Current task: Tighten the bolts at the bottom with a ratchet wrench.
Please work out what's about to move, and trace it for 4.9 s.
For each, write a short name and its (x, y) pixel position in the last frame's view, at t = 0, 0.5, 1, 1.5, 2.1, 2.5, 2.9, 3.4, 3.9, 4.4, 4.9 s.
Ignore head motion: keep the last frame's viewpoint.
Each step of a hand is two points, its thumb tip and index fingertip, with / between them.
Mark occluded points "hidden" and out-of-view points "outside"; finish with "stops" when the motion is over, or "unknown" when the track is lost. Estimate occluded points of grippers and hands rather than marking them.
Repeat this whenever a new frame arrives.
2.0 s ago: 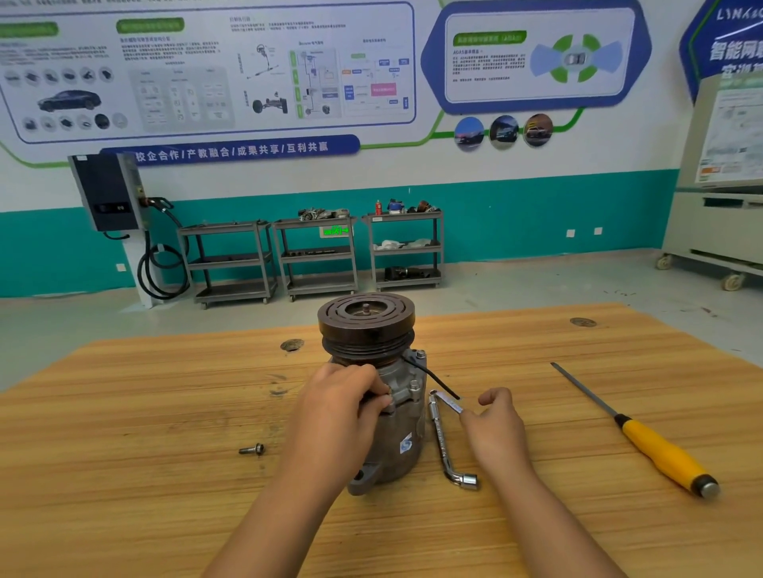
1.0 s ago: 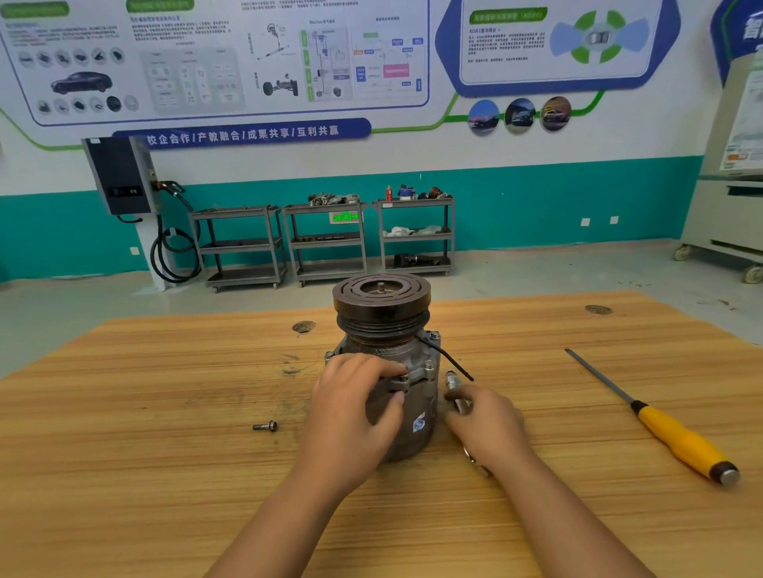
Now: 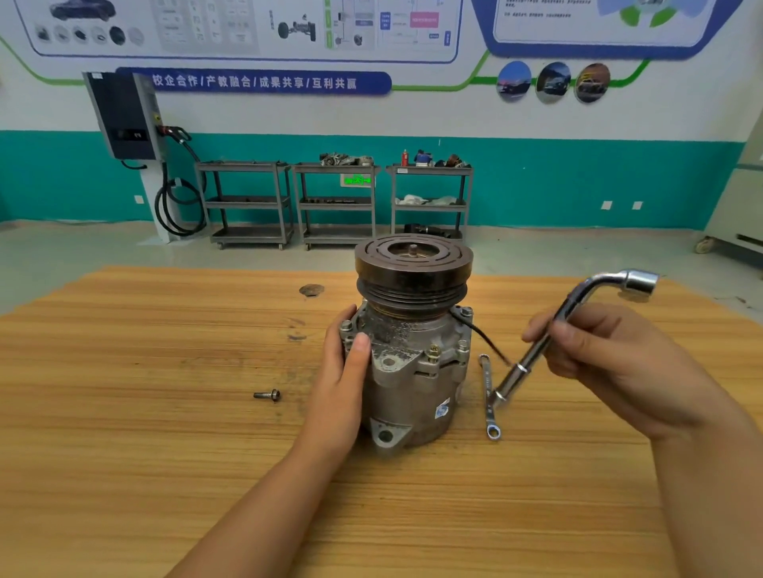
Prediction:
L-shaped chrome socket wrench: (554, 324) (457, 224) (467, 240) (489, 211) (482, 185) (441, 212) (413, 243) (413, 264) (416, 262) (414, 235) (419, 235)
left hand: (362, 334)/(360, 296) (363, 333)/(364, 300) (367, 336)/(365, 301) (378, 327)/(364, 299) (463, 222)/(463, 197) (481, 222)/(467, 211) (457, 208)/(476, 214) (471, 220)/(467, 233) (459, 212)/(485, 218) (478, 231)/(463, 229) (470, 225)/(475, 215)
right hand: (568, 335)/(518, 337) (451, 208)/(439, 194) (441, 219)/(424, 219) (443, 232)/(429, 227) (424, 249)/(421, 219) (438, 256)/(421, 237) (456, 256)/(421, 221) (440, 274)/(429, 254) (445, 275)/(431, 262) (435, 299)/(426, 254) (455, 265)/(439, 254)

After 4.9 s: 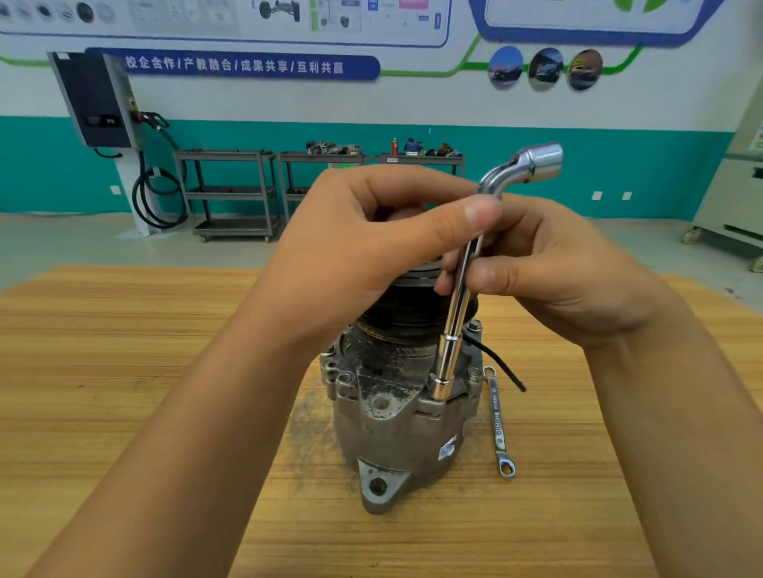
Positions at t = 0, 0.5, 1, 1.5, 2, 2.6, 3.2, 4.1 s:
left hand: (496, 225)/(501, 209) (504, 235)/(502, 218) (465, 207)/(497, 214) (510, 223)/(505, 236) (481, 211)/(513, 225) (487, 211)/(494, 228) (477, 209)/(502, 219) (495, 215)/(492, 242)
right hand: (475, 282)/(453, 266) (449, 303)/(419, 249) (472, 274)/(442, 264) (454, 296)/(428, 258) (474, 268)/(428, 251) (476, 281)/(442, 259) (473, 285)/(440, 269) (451, 312)/(441, 264)

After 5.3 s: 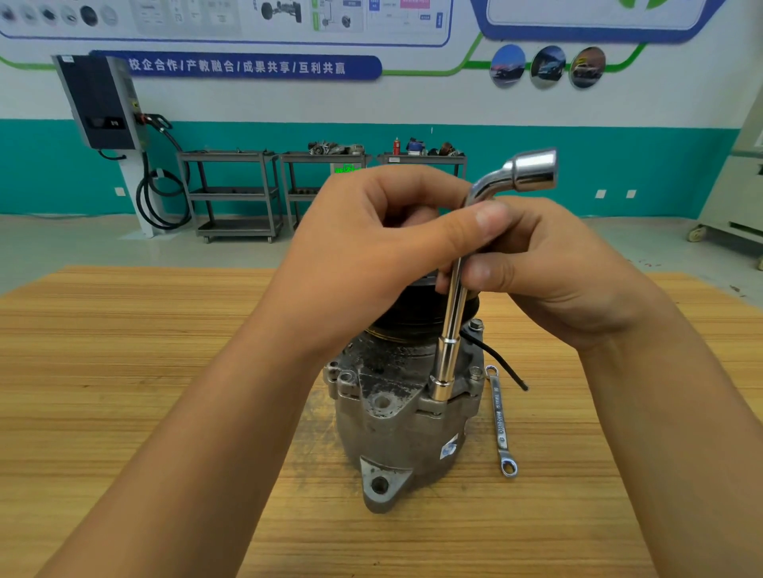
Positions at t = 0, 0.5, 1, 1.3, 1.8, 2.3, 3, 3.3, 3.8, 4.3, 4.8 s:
left hand: (508, 215)/(513, 217) (485, 215)/(506, 200) (477, 208)/(522, 191) (484, 215)/(508, 183) (494, 213)/(502, 218) (466, 199)/(489, 216) (491, 213)/(485, 220) (486, 211)/(488, 223) (481, 206)/(491, 208) (492, 213)/(496, 210) (518, 220)/(484, 230)
right hand: (468, 279)/(436, 261) (465, 277)/(431, 266) (470, 270)/(434, 262) (472, 271)/(436, 261) (472, 278)/(438, 259) (468, 268)/(431, 272) (467, 281)/(440, 262) (469, 279)/(436, 263) (473, 254)/(434, 258) (477, 262)/(437, 252) (469, 268)/(426, 247)

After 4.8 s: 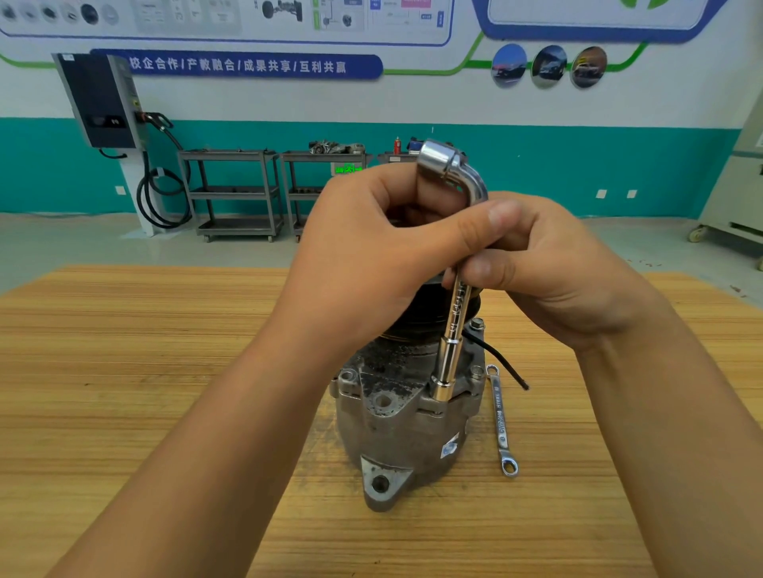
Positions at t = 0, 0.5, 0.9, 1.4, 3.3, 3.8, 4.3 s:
L-shaped chrome socket wrench: (461, 284) (460, 277) (458, 278) (454, 282) (468, 231) (460, 306) (459, 292)
left hand: (522, 218)/(488, 228) (485, 198)/(483, 222) (483, 193)/(500, 205) (498, 208)/(486, 206) (585, 144)/(499, 184) (575, 158)/(540, 168) (486, 146)/(488, 183)
right hand: (472, 266)/(429, 246) (474, 267)/(434, 259) (474, 278)/(444, 260) (466, 280)/(433, 254) unknown

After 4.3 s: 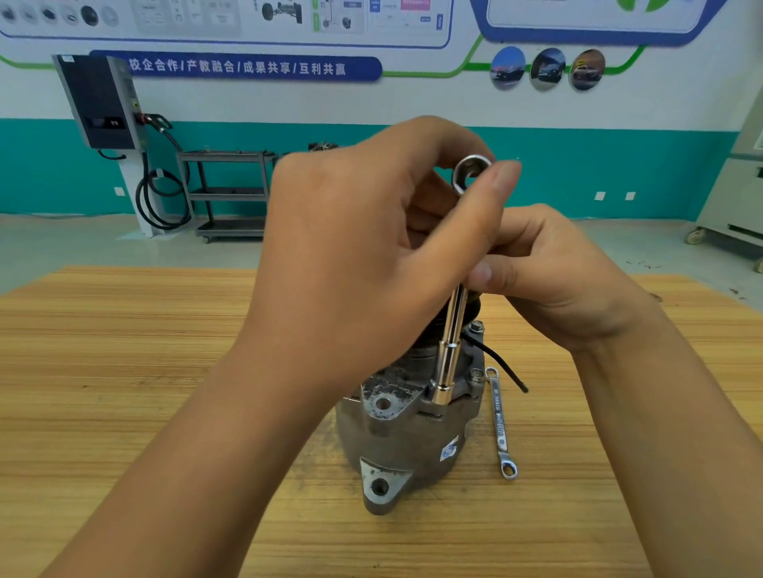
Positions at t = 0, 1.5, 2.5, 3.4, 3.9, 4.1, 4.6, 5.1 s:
L-shaped chrome socket wrench: (458, 296) (438, 277) (406, 364) (446, 180) (400, 329) (404, 308) (416, 226) (447, 189)
metal compressor with pulley: (408, 384) (401, 374) (418, 375) (443, 385) (421, 365) (420, 366) (412, 372) (412, 372)
left hand: (484, 151)/(486, 187) (414, 144)/(468, 170) (471, 104)/(484, 192) (484, 107)/(459, 246) (491, 133)/(446, 230) (485, 103)/(451, 208) outside/(440, 121) (348, 383)/(315, 362)
right hand: (466, 274)/(419, 274) (473, 255)/(453, 244) (443, 250)/(427, 260) (490, 184)/(425, 247) (485, 183)/(427, 243) (479, 179)/(429, 252) (399, 277)/(396, 276) (429, 221)/(414, 220)

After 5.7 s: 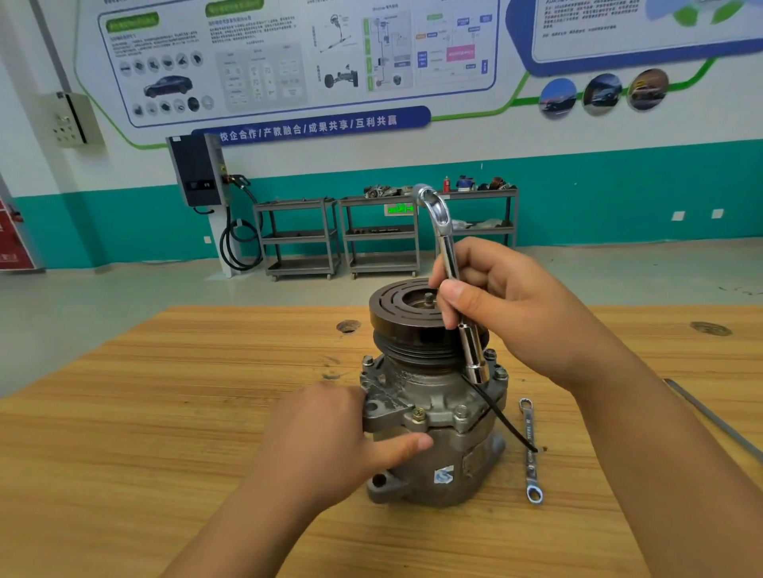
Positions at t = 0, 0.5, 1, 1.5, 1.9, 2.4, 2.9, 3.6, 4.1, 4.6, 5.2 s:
L-shaped chrome socket wrench: (454, 280) (494, 279) (489, 278) (494, 278) (497, 282) (494, 282) (432, 286) (422, 299) (421, 308) (424, 309) (425, 314)
metal compressor with pulley: (432, 393) (448, 388) (448, 396) stops
short steel bolt: (300, 439) (300, 439) (300, 439) (352, 413) (407, 385) (430, 396) (420, 396) (420, 401) (422, 406) (416, 409) (419, 401)
left hand: (439, 449)/(357, 434) (511, 430)/(449, 449) (300, 434)/(323, 406) (337, 432)/(358, 424) (409, 397)/(413, 360) (450, 403)/(441, 377) (435, 410)/(429, 380) (435, 408)/(429, 385) (438, 411)/(434, 404) (402, 392)/(421, 396) (462, 245)/(461, 232)
right hand: (435, 285)/(424, 290) (469, 256)/(458, 273) (464, 268)/(460, 284) (470, 267)/(462, 281) (474, 262)/(464, 280) (472, 249)/(460, 261) (424, 255)/(412, 250) (419, 262)/(398, 269) (409, 281)/(407, 277) (416, 295)/(404, 293) (403, 302)/(402, 282)

